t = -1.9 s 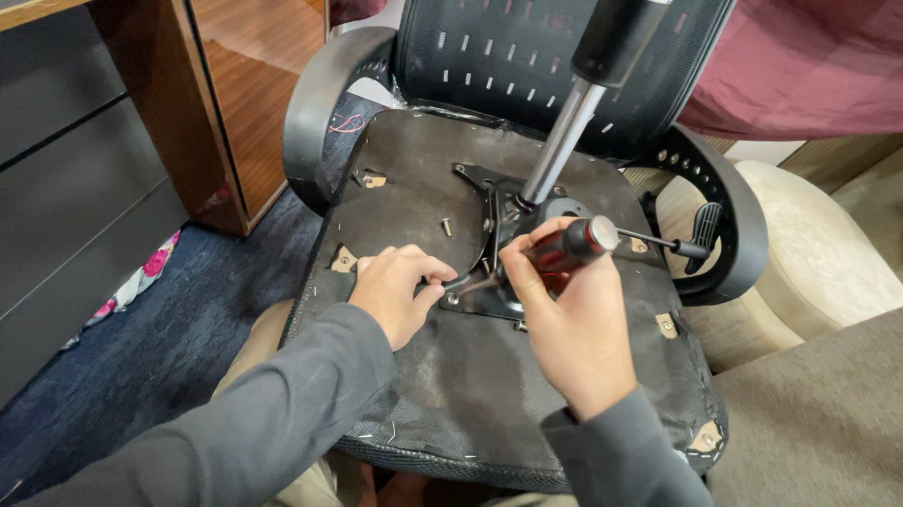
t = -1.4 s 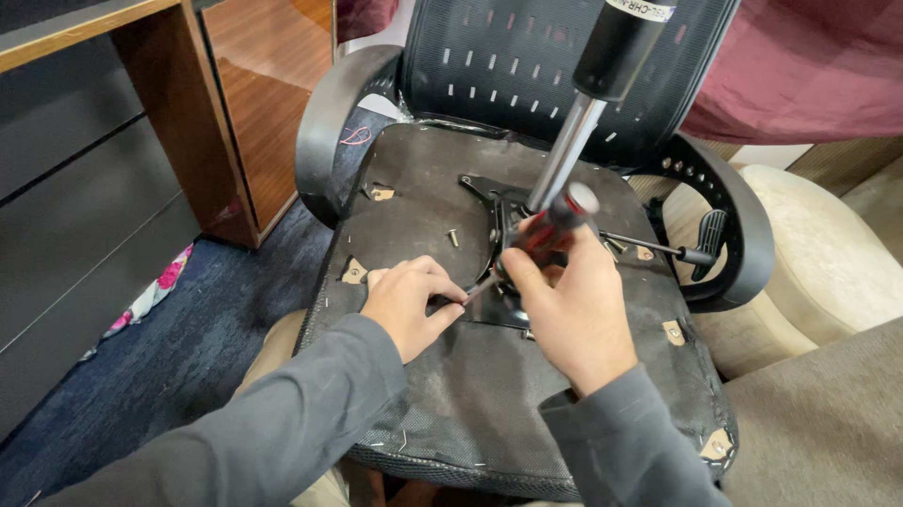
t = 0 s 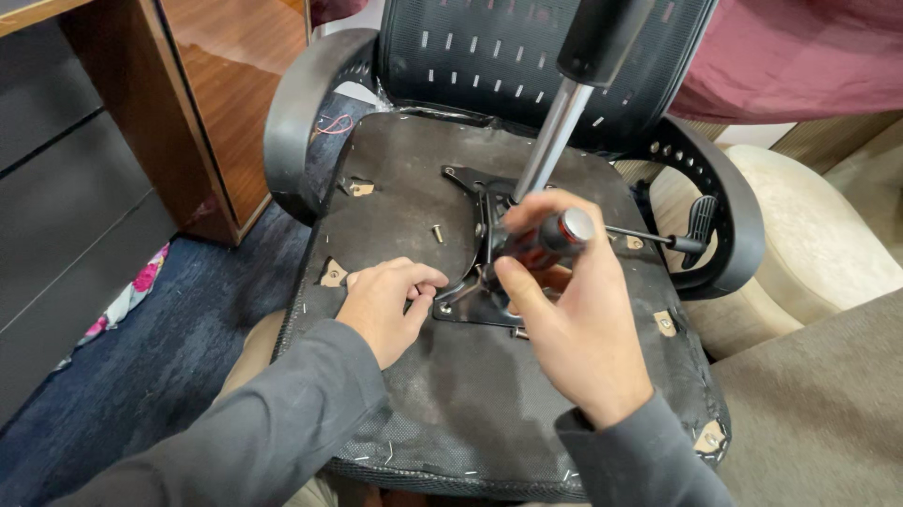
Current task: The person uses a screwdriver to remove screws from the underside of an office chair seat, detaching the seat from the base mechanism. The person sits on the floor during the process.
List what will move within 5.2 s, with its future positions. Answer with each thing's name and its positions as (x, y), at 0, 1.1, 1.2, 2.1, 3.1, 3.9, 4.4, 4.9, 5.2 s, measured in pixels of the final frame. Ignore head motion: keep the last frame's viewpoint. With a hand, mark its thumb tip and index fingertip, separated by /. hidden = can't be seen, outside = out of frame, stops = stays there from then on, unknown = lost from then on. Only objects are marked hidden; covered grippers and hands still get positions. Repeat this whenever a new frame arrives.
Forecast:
red and black screwdriver: (531, 249) (521, 235) (518, 236) (538, 245) (522, 245) (526, 256) (525, 235) (507, 236) (518, 232)
left hand: (426, 297)/(440, 286) (431, 304)/(450, 301) (425, 305)/(443, 302) (428, 306)/(444, 304) (428, 305)/(444, 302) (425, 306)/(443, 307) (441, 310)/(443, 309) (444, 309)/(443, 304) (428, 297)/(443, 298)
right hand: (494, 260)/(530, 207) (493, 252)/(505, 211) (489, 253)/(510, 226) (490, 254)/(517, 241) (472, 252)/(514, 239) (481, 270)/(516, 265) (477, 241)/(496, 231) (458, 248)/(493, 209) (462, 244)/(500, 217)

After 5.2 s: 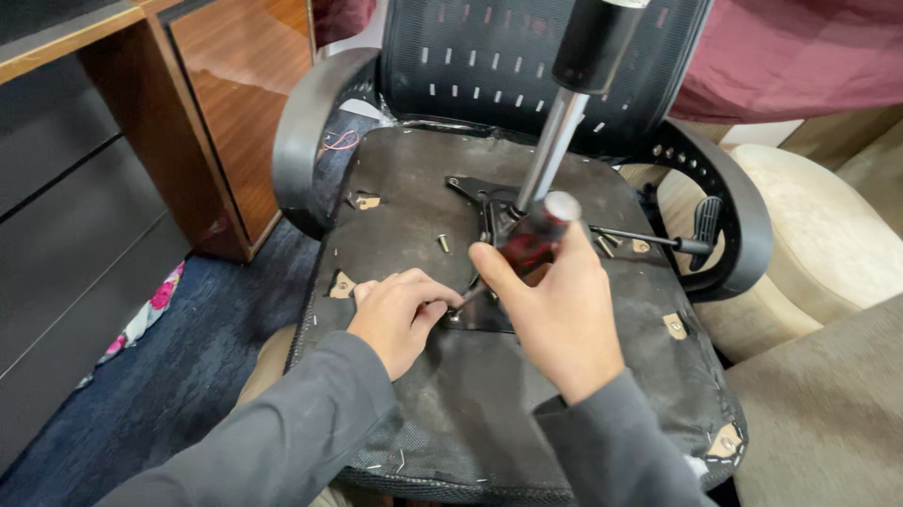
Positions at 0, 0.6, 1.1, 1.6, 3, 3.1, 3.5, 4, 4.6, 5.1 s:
red and black screwdriver: (528, 242) (531, 264) (539, 237) (551, 252) (557, 256) (550, 255) (543, 260) (549, 253) (545, 262) (541, 258)
right hand: (473, 256)/(509, 228) (494, 274)/(509, 257) (511, 255)/(554, 224) (508, 251)/(555, 235) (530, 268)/(585, 214) (534, 267)/(573, 222) (513, 272)/(539, 238) (514, 263)/(544, 244) (494, 266)/(541, 247) (493, 262)/(542, 222)

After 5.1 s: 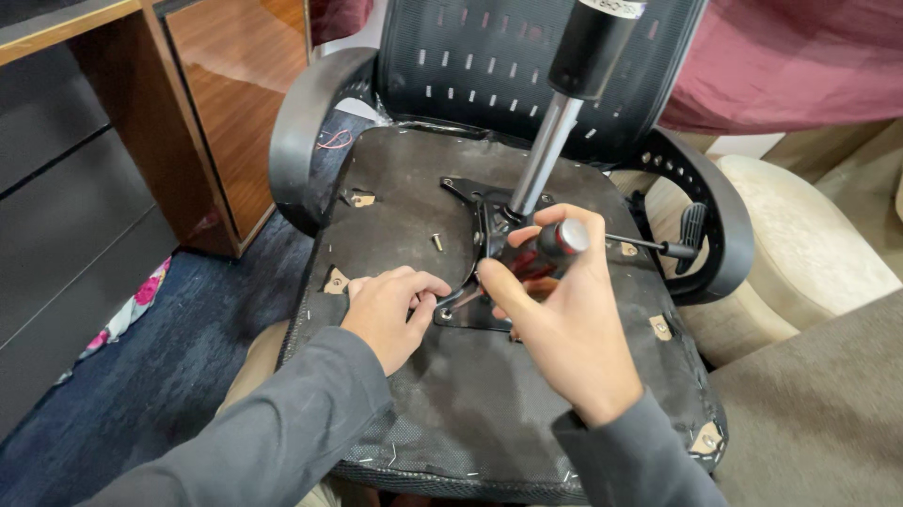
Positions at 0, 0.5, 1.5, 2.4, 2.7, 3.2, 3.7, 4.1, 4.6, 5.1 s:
red and black screwdriver: (533, 259) (536, 254) (544, 258) (531, 270) (538, 257) (535, 251) (506, 256) (524, 257) (526, 265) (542, 259)
right hand: (487, 262)/(535, 224) (523, 268)/(562, 224) (500, 254)/(548, 235) (487, 288)/(517, 247) (485, 266)/(523, 247) (496, 262)/(526, 228) (483, 280)/(508, 234) (492, 278)/(510, 240) (481, 283)/(504, 270) (497, 271)/(535, 259)

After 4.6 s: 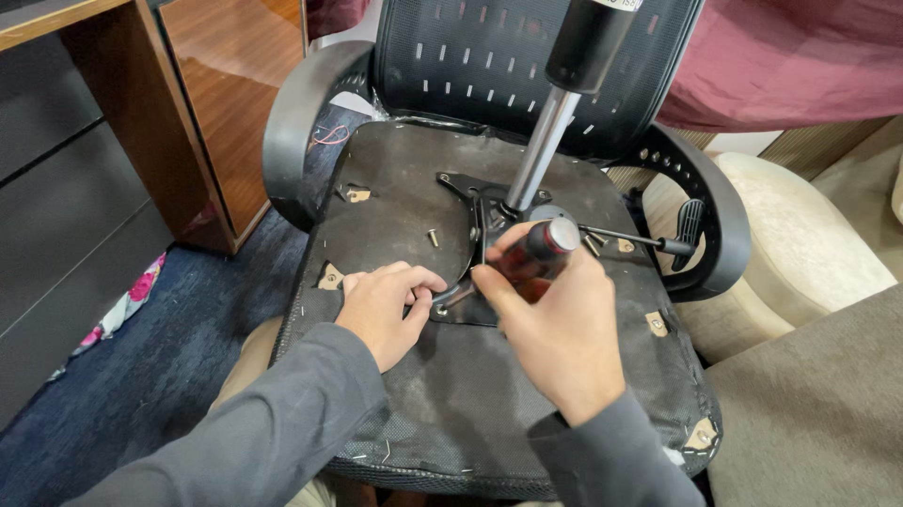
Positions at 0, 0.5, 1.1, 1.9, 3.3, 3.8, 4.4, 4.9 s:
red and black screwdriver: (523, 258) (539, 251) (533, 259) (520, 252) (539, 261) (524, 268) (539, 256) (502, 222)
right hand: (478, 275)/(501, 262) (494, 263)/(532, 252) (501, 266)/(537, 225) (486, 277)/(508, 248) (486, 268)/(523, 233) (493, 287)/(522, 241) (482, 256)/(525, 248) (486, 230)/(519, 211)

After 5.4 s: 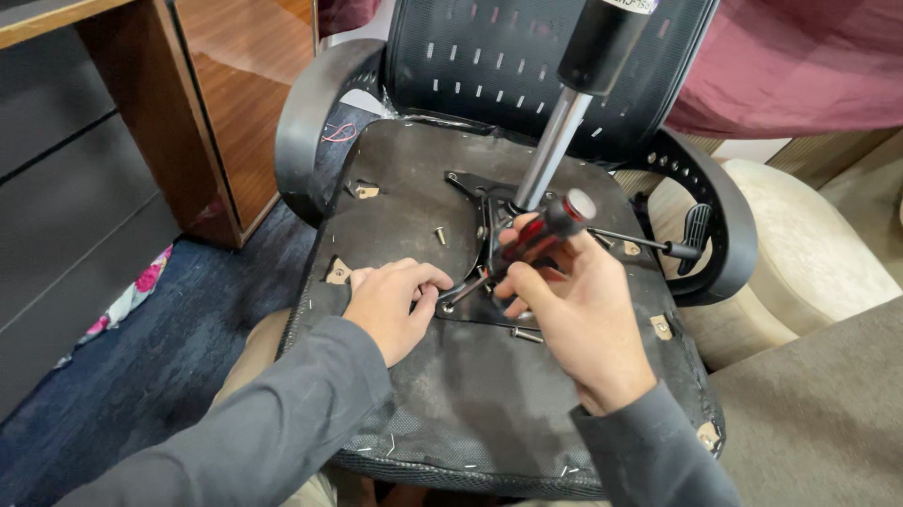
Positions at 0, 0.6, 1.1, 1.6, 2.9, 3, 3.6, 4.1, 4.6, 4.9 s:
red and black screwdriver: (532, 239) (477, 207) (506, 212) (541, 239) (529, 238) (524, 240) (539, 236) (517, 227) (512, 225) (500, 207)
left hand: (431, 294)/(444, 290) (441, 307)/(453, 278) (460, 297)/(464, 287) (414, 290)/(437, 294) (436, 303)/(437, 292) (435, 305)/(434, 295) (435, 304)/(434, 294) (437, 307)/(436, 296) (435, 308)/(435, 299) (453, 306)/(465, 277)
right hand: (511, 272)/(516, 232) (487, 253)/(523, 224) (478, 261)/(505, 233) (528, 256)/(537, 227) (498, 257)/(527, 216) (488, 254)/(513, 233) (490, 237)/(539, 219) (483, 228)/(505, 221) (488, 240)/(534, 216) (489, 227)/(523, 197)

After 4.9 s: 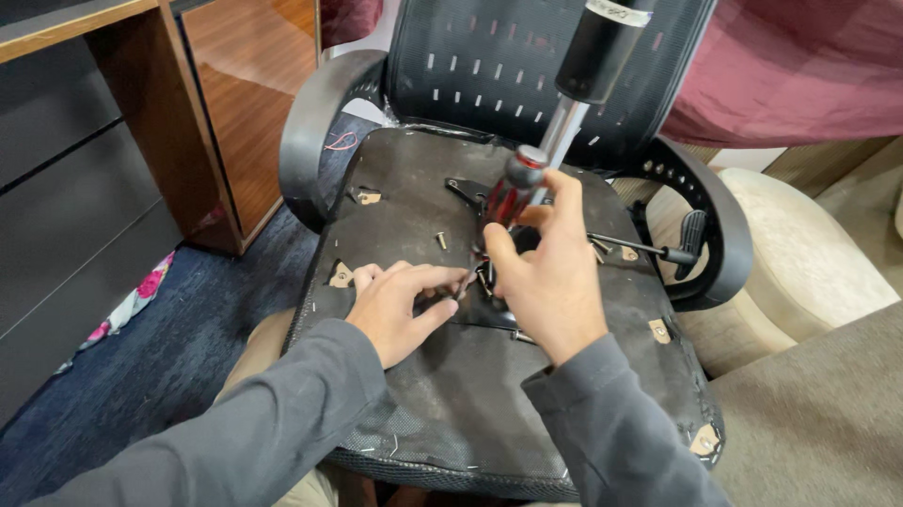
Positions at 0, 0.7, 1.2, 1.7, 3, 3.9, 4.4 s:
red and black screwdriver: (501, 211) (525, 244) (539, 251) (421, 436) hidden outside outside
left hand: (454, 309)/(466, 280) (418, 292)/(442, 283) (421, 296)/(443, 284) (430, 305)/(448, 290) (357, 349)/(379, 334) outside/(318, 476) outside
right hand: (490, 230)/(524, 202) (487, 252)/(504, 222) (494, 256)/(515, 223) (455, 366)/(447, 341) (434, 482)/(411, 478) outside outside

